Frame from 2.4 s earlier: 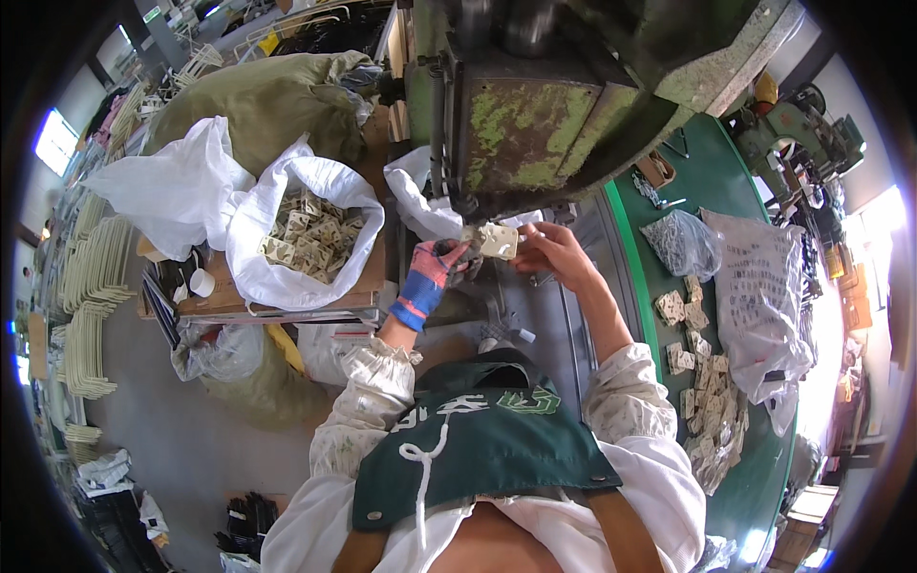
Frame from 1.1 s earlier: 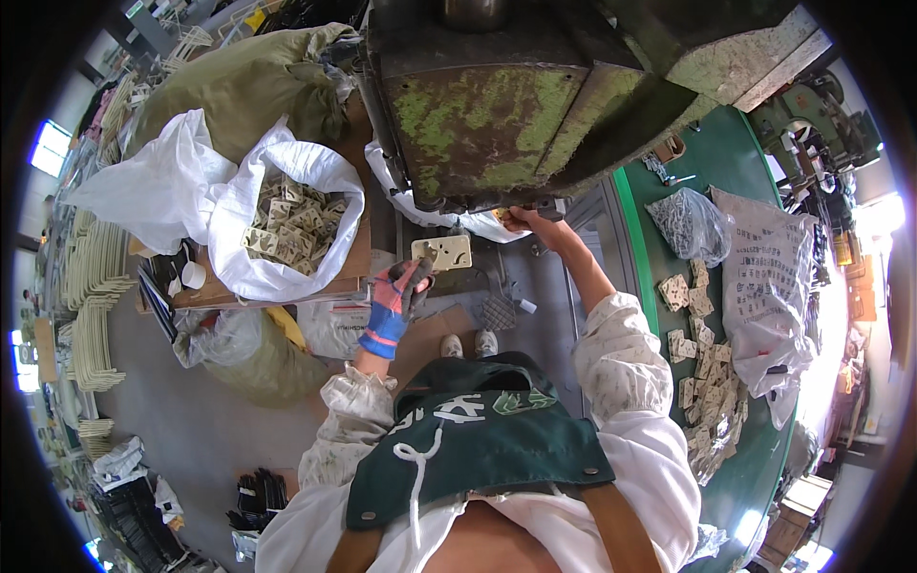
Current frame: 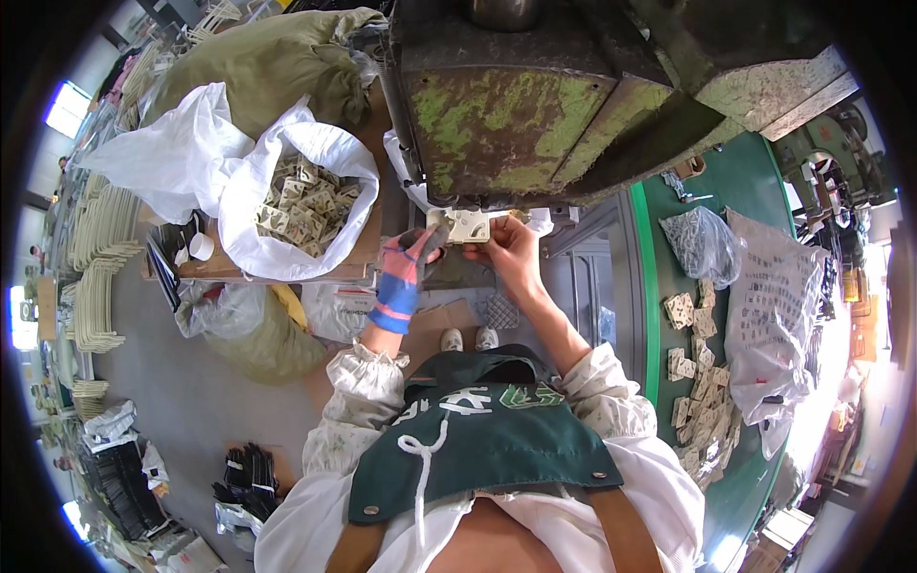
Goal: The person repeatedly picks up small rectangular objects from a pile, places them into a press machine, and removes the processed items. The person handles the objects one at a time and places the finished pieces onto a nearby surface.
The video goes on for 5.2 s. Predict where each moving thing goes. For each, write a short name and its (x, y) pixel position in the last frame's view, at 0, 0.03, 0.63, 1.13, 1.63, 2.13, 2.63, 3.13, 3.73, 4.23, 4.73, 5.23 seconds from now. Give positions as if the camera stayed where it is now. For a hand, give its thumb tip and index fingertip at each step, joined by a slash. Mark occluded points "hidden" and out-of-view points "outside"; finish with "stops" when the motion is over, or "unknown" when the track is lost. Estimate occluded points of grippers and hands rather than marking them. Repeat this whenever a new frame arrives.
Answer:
left hand: (432, 240)/(442, 243) (433, 241)/(441, 241) (434, 247)/(438, 241) (430, 236)/(438, 242) (434, 242)/(437, 236) (438, 231)/(442, 235) (438, 226)/(441, 232) (440, 219)/(444, 225) (449, 227)/(447, 231) stops
right hand: (479, 235)/(480, 230) (479, 239)/(480, 233) (519, 217)/(516, 199) (504, 226)/(501, 222) (486, 222)/(493, 217) (480, 231)/(488, 230) (476, 235)/(498, 235) (484, 224)/(509, 227) (489, 228)/(504, 230) (483, 230)/(499, 238) (484, 226)/(498, 232) (500, 228)/(505, 229)

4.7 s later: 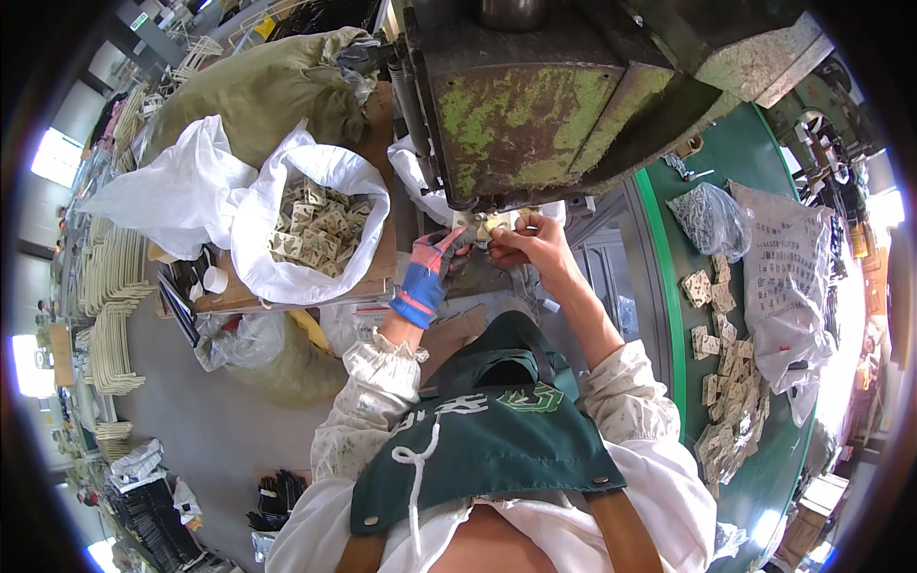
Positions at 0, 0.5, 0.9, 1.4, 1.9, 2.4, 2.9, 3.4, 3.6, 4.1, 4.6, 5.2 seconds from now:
cream rectangular perforated plate: (481, 225) (487, 226) (493, 224) (502, 220) (498, 221) (494, 222) (492, 226) (488, 225) (496, 226) (495, 224) (502, 220) hidden
left hand: (457, 230)/(460, 240) (463, 226)/(466, 236) (465, 229)/(463, 234) (476, 238)/(482, 230) (461, 240)/(485, 228) (468, 239)/(482, 223) (468, 253)/(480, 232) (465, 235)/(474, 239) (468, 229)/(474, 239) (469, 236)/(471, 238) (470, 233)/(471, 233) (320, 276)/(281, 264)
right hand: (500, 228)/(514, 231) (516, 228)/(520, 228) (517, 224)/(519, 221) (530, 213)/(528, 205) (525, 213)/(524, 217) (515, 215)/(524, 215) (513, 212)/(519, 219) (512, 218)/(515, 220) (515, 219)/(516, 221) (522, 221)/(525, 214) (522, 219)/(528, 204) (488, 280)/(487, 251)

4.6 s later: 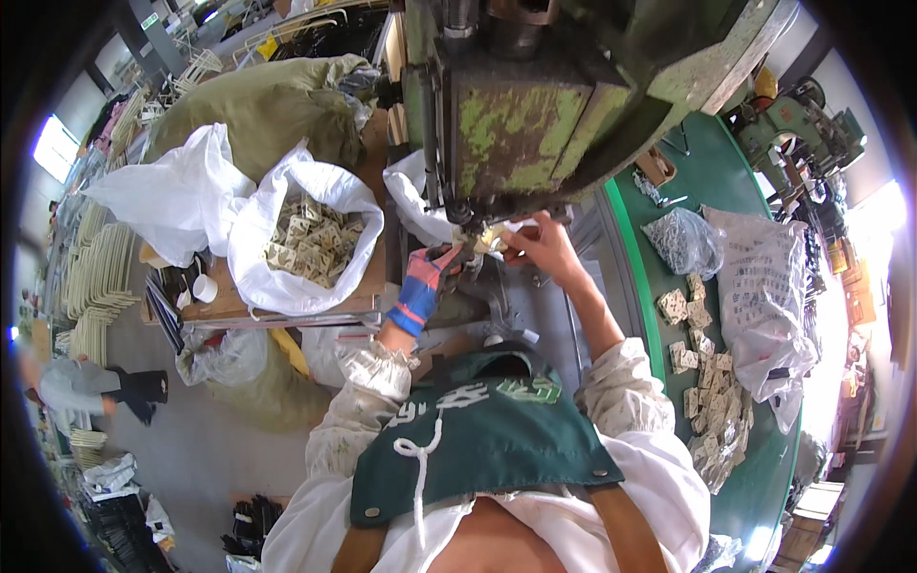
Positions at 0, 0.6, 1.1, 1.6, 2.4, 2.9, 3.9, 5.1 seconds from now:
cream rectangular perforated plate: (672, 305) (672, 305) (670, 305) (673, 303) (508, 323) (489, 291) (435, 285) (493, 237)
left hand: (458, 251)/(458, 253) (314, 286)/(278, 271) (417, 307)/(407, 283) (614, 318)/(613, 306) (493, 330)/(488, 326) (472, 300)/(472, 301) (416, 296)/(423, 297) (478, 263)/(474, 249)
right hand: (506, 237)/(511, 225) (475, 292)/(475, 263) (668, 323)/(673, 302) (668, 313)/(676, 298) (499, 240)/(499, 238) (522, 236)/(519, 230) (500, 261)/(493, 245) (514, 236)/(514, 241)

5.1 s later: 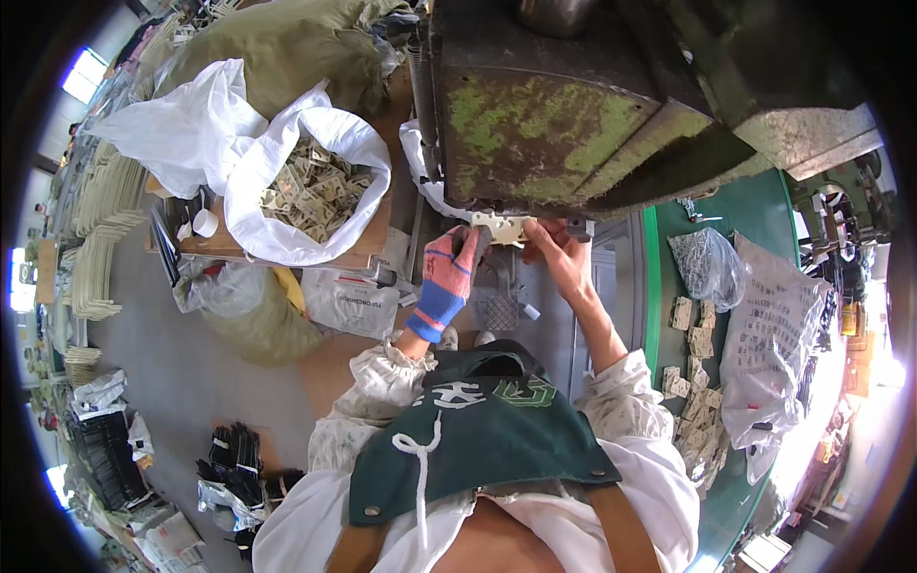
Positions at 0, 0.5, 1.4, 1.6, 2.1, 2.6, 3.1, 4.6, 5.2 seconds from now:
left hand: (481, 247)/(479, 231) (464, 250)/(472, 221) (457, 227)/(466, 241) (463, 224)/(477, 234) (467, 225)/(476, 237) (461, 240)/(472, 223) (469, 227)/(470, 253) (469, 224)/(477, 218) (465, 221)/(461, 244)
right hand: (527, 224)/(527, 228) (520, 221)/(524, 217) (511, 204)/(515, 194) (508, 208)/(509, 200) (525, 223)/(525, 201) (528, 224)/(524, 218) (535, 236)/(533, 231) (500, 213)/(502, 214) (502, 217)/(504, 209)

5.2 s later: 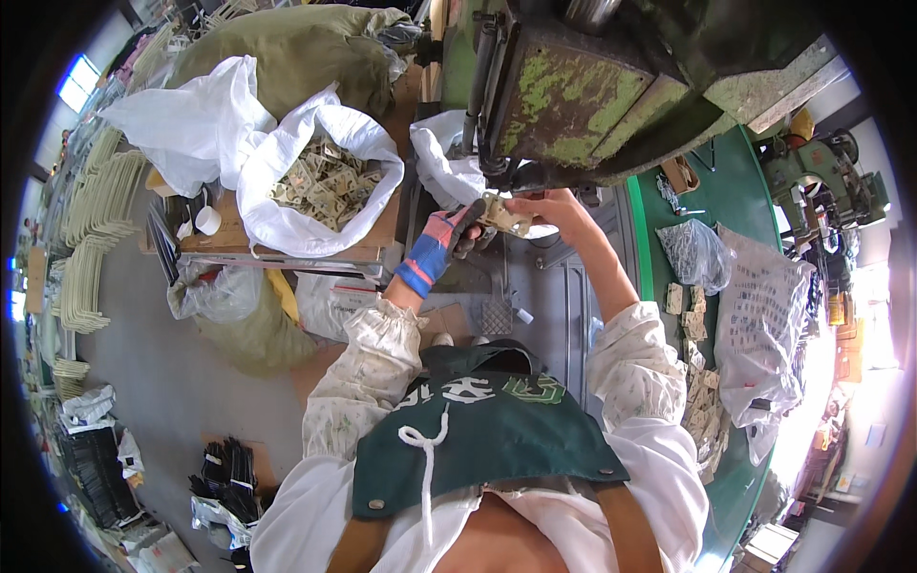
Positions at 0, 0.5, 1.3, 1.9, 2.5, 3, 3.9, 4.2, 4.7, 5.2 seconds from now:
cream rectangular perforated plate: (504, 216) (505, 220) (505, 216) (523, 259) (438, 233) (450, 221) (481, 220) stops
left hand: (478, 207)/(474, 230) (480, 215)/(480, 223) (483, 220)/(484, 224) (499, 263)/(498, 262) (417, 242)/(418, 250) (431, 231)/(433, 247) (469, 232)/(467, 231) (460, 222)/(462, 233) (452, 229)/(463, 221) (460, 225)/(463, 223)
right hand: (510, 204)/(511, 199) (509, 205)/(513, 201) (532, 210)/(540, 208) (547, 224)/(550, 204) (525, 204)/(525, 201) (507, 210)/(504, 213) (502, 220)/(497, 216) (501, 220)/(502, 219) (499, 200)/(503, 183) (506, 211)/(502, 184)

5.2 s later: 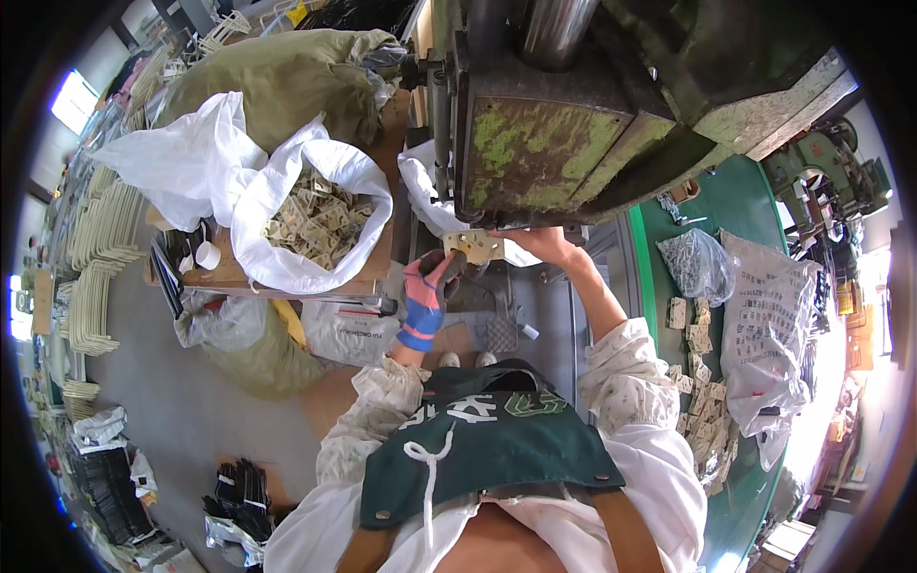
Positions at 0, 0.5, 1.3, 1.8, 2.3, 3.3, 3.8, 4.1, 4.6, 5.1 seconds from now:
left hand: (452, 259)/(455, 257) (453, 261)/(462, 256) (442, 252)/(453, 265) (440, 264)/(453, 260) (450, 262)/(459, 261) (451, 249)/(452, 266) (449, 249)/(453, 258) (451, 252)/(452, 260) (458, 245)/(463, 238) (459, 250)/(465, 253)
right hand: (498, 241)/(493, 213) (503, 239)/(501, 239) (525, 227)/(527, 221) (526, 243)/(527, 232) (500, 258)/(499, 244) (494, 252)/(488, 254) (483, 258)/(481, 256) (484, 255)/(484, 254) (498, 243)/(498, 241) (499, 246)/(502, 249)

